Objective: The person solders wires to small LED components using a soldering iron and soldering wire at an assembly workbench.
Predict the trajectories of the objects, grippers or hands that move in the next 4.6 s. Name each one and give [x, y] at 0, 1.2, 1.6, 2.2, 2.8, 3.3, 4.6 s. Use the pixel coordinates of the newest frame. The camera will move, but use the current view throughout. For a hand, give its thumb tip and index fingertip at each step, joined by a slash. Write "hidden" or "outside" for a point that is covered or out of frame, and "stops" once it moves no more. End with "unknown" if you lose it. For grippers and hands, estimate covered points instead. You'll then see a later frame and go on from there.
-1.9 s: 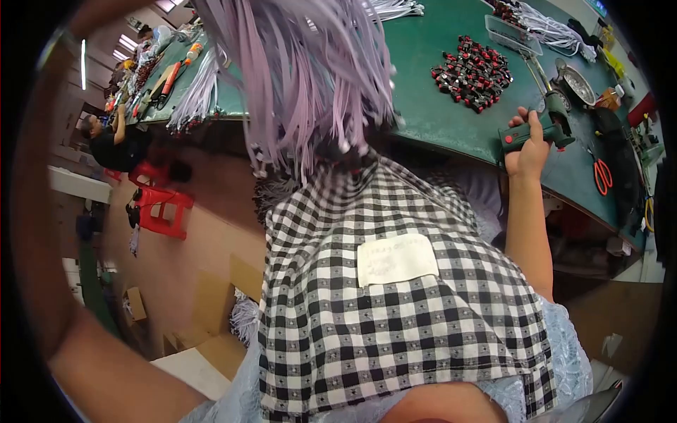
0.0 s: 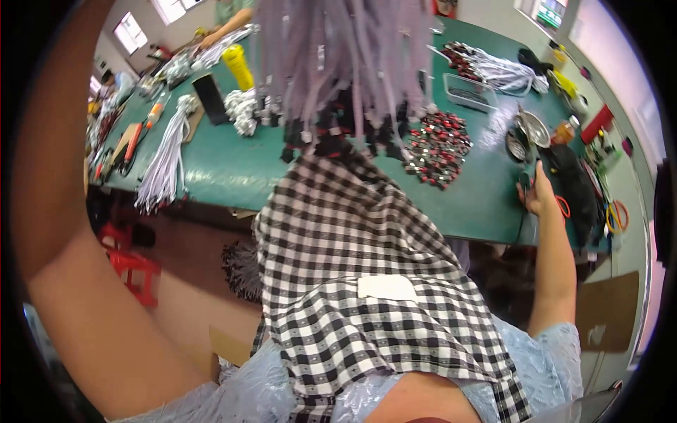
bundle of white wires with red-black switches attached: hidden [111, 191] [100, 197] [113, 212] stops
green soldering gun: [531, 174] [546, 168] stops
large bundle of white wires: hidden [314, 95] [314, 95] [314, 95] [308, 125] [323, 145] [351, 174]
slimmer bundle of white wires: hidden [287, 78] [287, 78] [286, 72] [281, 98] [300, 110] [317, 127]
right hand: [540, 159]/[527, 176] [333, 272]/[327, 269] [417, 220]/[410, 214] [427, 255]/[423, 249] [347, 149]/[338, 137] [380, 176]/[366, 158] unknown

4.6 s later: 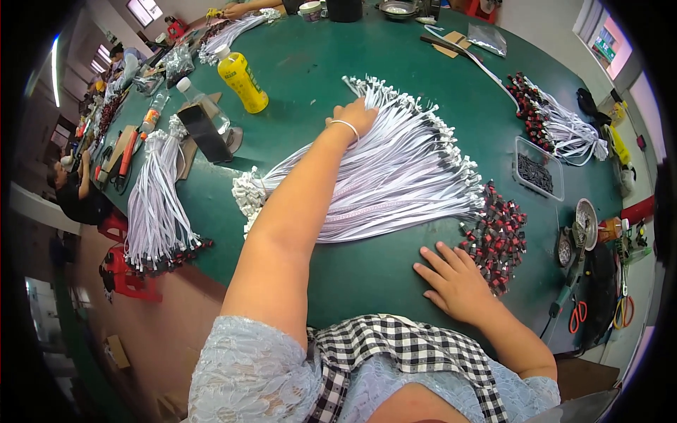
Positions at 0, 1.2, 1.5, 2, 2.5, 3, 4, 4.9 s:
large bundle of white wires: [376, 209] [377, 209] [377, 209] [377, 209] [377, 209] [377, 209] [370, 195] [357, 175]
slimmer bundle of white wires: [354, 148] [341, 151] stops
pile of small red-black switches: [496, 237] [496, 237] [496, 237] [496, 237] [496, 237] [480, 250] [487, 272] [483, 274]
left hand: [376, 111]/[363, 103] [307, 68]/[312, 57] [303, 71]/[305, 73] [311, 63]/[309, 61] [516, 156]/[518, 149] [445, 265]/[451, 238] [372, 245]/[381, 226] [301, 210]/[295, 192]

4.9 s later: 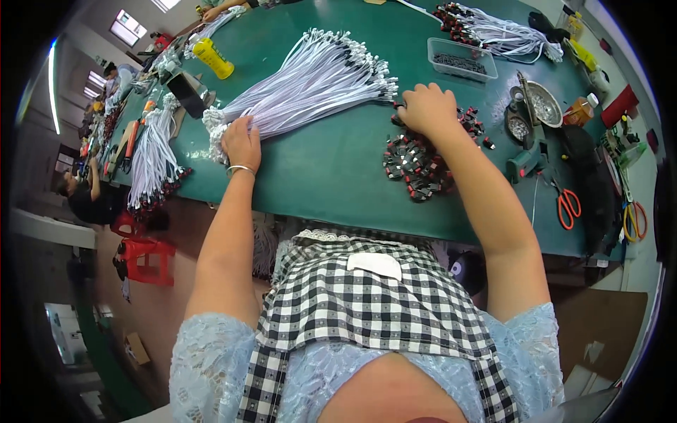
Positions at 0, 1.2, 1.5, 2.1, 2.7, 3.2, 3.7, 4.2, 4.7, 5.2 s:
large bundle of white wires: [307, 106] [308, 129] [302, 116] [289, 130] [289, 130] [289, 130] [289, 130] [289, 130] [289, 130] [306, 135]
slimmer bundle of white wires: [284, 82] [284, 82] [284, 82] [284, 82] [284, 82] [284, 82] [284, 82] [284, 82] [310, 92] [307, 97]
pile of small red-black switches: [425, 157] [431, 128] stops
single white wire with connector: hidden hidden hidden [355, 137] [295, 173] [314, 163] stops
left hand: [256, 129]/[250, 116] [242, 145]/[240, 132] [316, 140]/[320, 128] [342, 139]/[344, 131] [345, 184]/[349, 176] [317, 134]/[326, 116] [364, 166]/[365, 154] [349, 141]/[351, 121] [314, 55]/[307, 58] [313, 65]/[312, 66]
right hand: [407, 111]/[411, 101] [425, 170]/[419, 144] [422, 202]/[416, 178] [429, 193]/[429, 174] [422, 203]/[424, 167] [382, 115]/[380, 90] [433, 196]/[429, 183] [412, 185]/[410, 174] stops

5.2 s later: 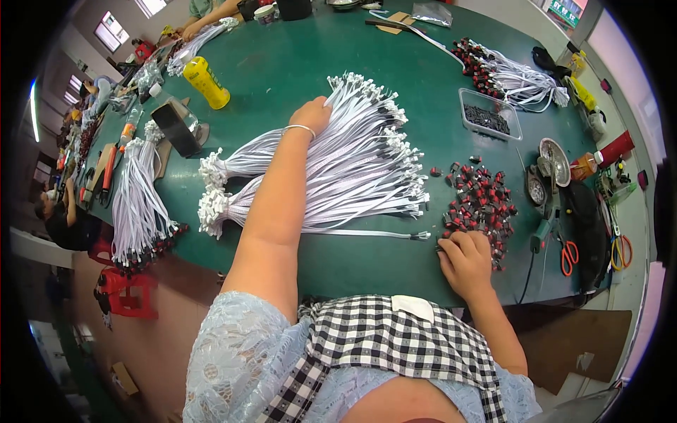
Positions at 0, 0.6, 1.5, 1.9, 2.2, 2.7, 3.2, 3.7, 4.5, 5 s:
large bundle of white wires: [328, 194] [329, 207] [338, 216] stops
slimmer bundle of white wires: [317, 140] [316, 155] [317, 165] [316, 161] [319, 159] stops
single white wire with connector: [336, 232] hidden hidden hidden hidden hidden [390, 251] [328, 265] [339, 270] [342, 270]
small red-black switch: hidden hidden hidden hidden hidden hidden [459, 256] [454, 277] [452, 282] [450, 290]
left hand: [329, 105]/[325, 104] [333, 119]/[329, 117] [283, 164]/[297, 136] [246, 184]/[259, 159] [247, 179]/[260, 156] [389, 253]/[386, 243] [393, 258]/[399, 246] [412, 287]/[421, 274] [419, 293]/[429, 272] [428, 295]/[436, 277]
right hand: [446, 254]/[446, 243] [443, 255]/[443, 244] [446, 252]/[446, 241] [448, 251]/[448, 240] [448, 255]/[449, 245] [454, 247]/[454, 239] [460, 260]/[464, 254] [451, 283]/[459, 268] [449, 287]/[452, 272] [442, 293]/[442, 285]

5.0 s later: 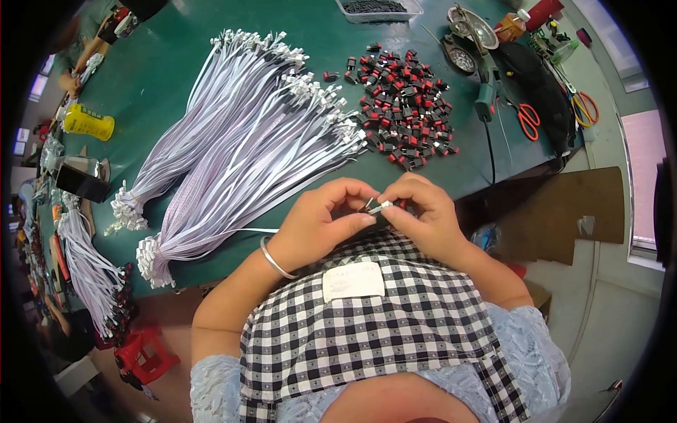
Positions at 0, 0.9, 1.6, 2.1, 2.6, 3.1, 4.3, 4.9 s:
green soldering gun: [488, 90] [488, 90] [488, 90] [488, 90] [488, 90] [488, 90] [455, 244] [450, 242]
small red-black switch: [396, 205] [393, 203] [383, 208] [382, 209] [381, 208] [371, 200] hidden [365, 175]
left hand: [369, 220]/[371, 195] [365, 222]/[365, 215] [366, 226]/[361, 223] [365, 219]/[360, 217] [362, 221]/[357, 219] [356, 211]/[351, 209] unknown
right hand: [386, 212]/[382, 202] [393, 216]/[390, 195] [388, 214]/[381, 201] [385, 214]/[378, 202] [384, 214]/[376, 199] [467, 150]/[472, 125] [439, 264]/[445, 237] [432, 262]/[440, 239]

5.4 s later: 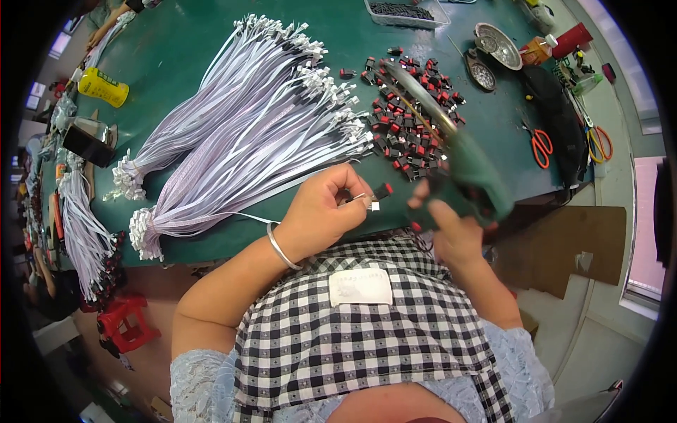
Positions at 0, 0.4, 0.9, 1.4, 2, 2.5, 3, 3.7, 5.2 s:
green soldering gun: [465, 153] [423, 142] [425, 141] [422, 149] [433, 149] [437, 193] [428, 215] [458, 268] [453, 189]
single white wire with connector: [267, 221] [275, 222] [265, 225] [269, 214] [272, 222] [277, 223] [281, 223] [283, 214] [279, 221]
small red-black switch: [383, 191] [387, 197] [385, 197] [381, 198] [395, 193] [396, 210] [395, 218] [389, 183] [409, 223]
left hand: [365, 204]/[359, 200] [373, 217]/[366, 204] [359, 210]/[350, 191] [361, 205]/[355, 188] [371, 207]/[370, 198] [377, 222]/[374, 214] [375, 226]/[371, 221] [373, 196]/[369, 194] [373, 224]/[371, 214]
right hand: [439, 203]/[435, 182] [387, 203]/[393, 175] [390, 195]/[395, 181] [383, 204]/[390, 183] [400, 193]/[405, 173] [397, 217]/[400, 194] [393, 231]/[390, 205] [437, 275]/[439, 267] [412, 224]/[413, 205]

